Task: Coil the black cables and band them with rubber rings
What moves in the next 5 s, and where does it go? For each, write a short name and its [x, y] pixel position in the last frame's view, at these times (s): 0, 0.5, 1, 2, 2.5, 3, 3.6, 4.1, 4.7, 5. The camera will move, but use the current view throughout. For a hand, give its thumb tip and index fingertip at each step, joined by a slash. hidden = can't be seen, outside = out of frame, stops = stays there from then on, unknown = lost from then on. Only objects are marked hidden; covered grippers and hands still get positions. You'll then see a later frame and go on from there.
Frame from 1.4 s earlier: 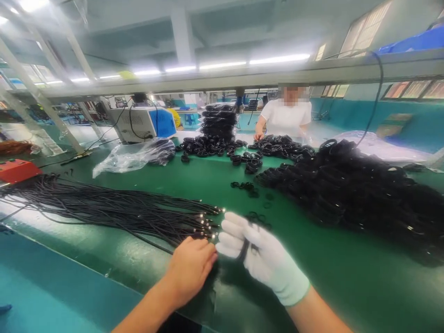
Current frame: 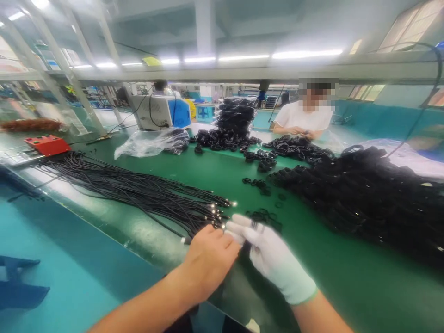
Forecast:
black cable: [248, 240] [237, 270] [237, 266] [231, 280] [236, 299] [236, 300] [240, 255] [243, 249] [243, 248] [288, 225]
left hand: [235, 250]/[229, 258] [235, 245]/[228, 245] [231, 242]/[231, 244] [223, 270]/[230, 268] [230, 281]/[250, 280] [230, 273]/[246, 280] [229, 242]/[249, 247] [234, 235]/[237, 231] [231, 234]/[235, 230] [234, 219]/[236, 220]
right hand: [244, 228]/[236, 218] [230, 259]/[217, 257] [239, 259]/[232, 259] [223, 317]/outside [231, 321]/[212, 305] [250, 331]/[226, 302] [230, 285]/[221, 249] [237, 251]/[225, 245] [235, 248]/[231, 249] [285, 212]/[275, 211]

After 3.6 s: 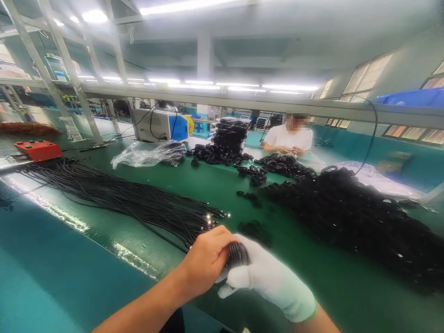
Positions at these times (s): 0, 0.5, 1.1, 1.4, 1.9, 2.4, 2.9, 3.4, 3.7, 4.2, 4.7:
black cable: [237, 255] [238, 253] [239, 253] [277, 231] [271, 232] [258, 237] [254, 235] [239, 248] [244, 242] [255, 243] [246, 245]
black rubber ring: hidden hidden hidden hidden [243, 227] [242, 240] [237, 257] [241, 258] [237, 246] [244, 235] hidden
left hand: [227, 245]/[244, 250] [230, 241]/[233, 237] [228, 241]/[231, 237] [230, 228]/[231, 229] [239, 226]/[236, 228] [237, 238]/[234, 243] [233, 269]/[237, 259] [243, 273]/[244, 243] [232, 252]/[234, 257] [240, 230]/[241, 224] [241, 234]/[251, 226]
right hand: [229, 280]/[220, 251] [234, 253]/[222, 249] [232, 252]/[228, 254] [274, 220]/[266, 219] [263, 223]/[260, 219] [259, 240]/[245, 235] [246, 246]/[241, 236] [232, 265]/[237, 226] [235, 256]/[233, 236] [252, 259]/[239, 231] [250, 227]/[233, 241]

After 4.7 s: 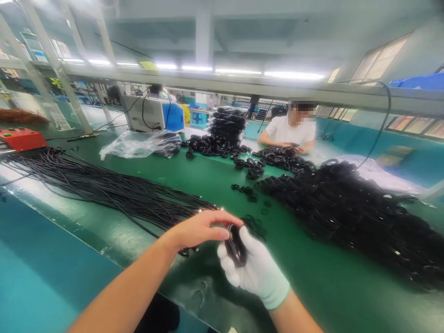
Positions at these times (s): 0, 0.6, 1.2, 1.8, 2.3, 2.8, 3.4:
black cable: [236, 246] [227, 240] [224, 241] [268, 198] [285, 208] hidden hidden
left hand: [231, 234]/[243, 224] [231, 242]/[224, 245] [216, 233]/[228, 229] [210, 213]/[212, 213] [212, 222]/[215, 225] [215, 223]/[218, 227] [214, 222]/[219, 225]
right hand: [242, 226]/[223, 241] [224, 256]/[220, 230] [225, 254]/[217, 232] [262, 206]/[270, 194] [284, 210]/[288, 205] [275, 218]/[276, 214] [259, 199]/[261, 198]

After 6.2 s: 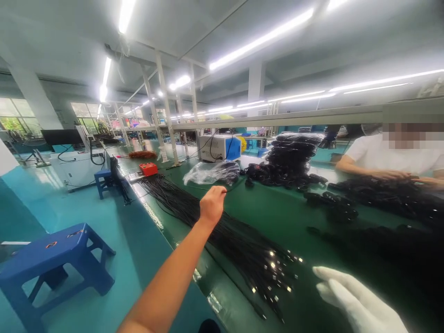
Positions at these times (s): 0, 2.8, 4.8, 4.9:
black cable: [228, 191] [373, 332] outside outside
right hand: [327, 274]/[317, 269] [378, 314]/[343, 297] unknown

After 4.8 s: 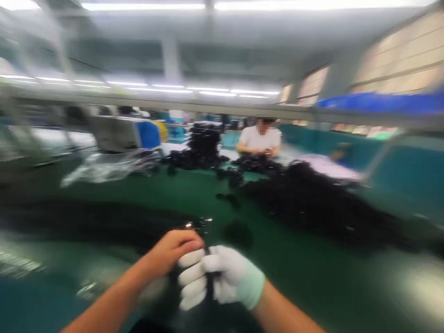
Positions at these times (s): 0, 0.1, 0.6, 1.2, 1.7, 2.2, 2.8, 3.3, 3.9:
black cable: [210, 274] [209, 272] [218, 250] [208, 276] [207, 279] [203, 279] [199, 284] [202, 282] [208, 266]
left hand: [198, 254]/[198, 263] [191, 244]/[195, 252] [196, 268]/[197, 277] [205, 257]/[200, 257] [198, 256]/[202, 256] [196, 277]/[201, 274] [198, 280]/[211, 276] [192, 272]/[209, 267] [197, 257]/[205, 242]

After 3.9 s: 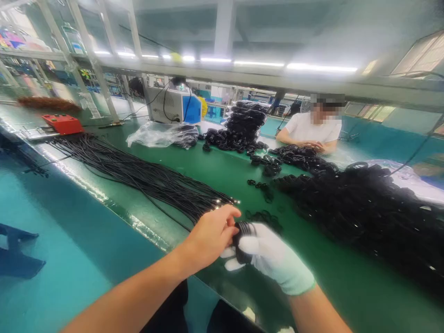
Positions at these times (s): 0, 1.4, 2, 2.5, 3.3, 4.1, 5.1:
black cable: [244, 241] [244, 242] [242, 247] [280, 224] [280, 233] [257, 229] [268, 236]
black rubber ring: hidden hidden hidden hidden [257, 236] [251, 234] [251, 228]
left hand: [233, 230]/[242, 218] [234, 256]/[236, 255] [228, 234]/[238, 237] [246, 215]/[249, 216] [247, 224]/[247, 232] [243, 245]/[255, 218] [244, 232]/[244, 235]
right hand: [240, 244]/[227, 236] [239, 237]/[233, 239] [231, 254]/[226, 249] [276, 217]/[269, 215] [280, 247]/[263, 234] [246, 244]/[241, 221] [265, 255]/[254, 232]

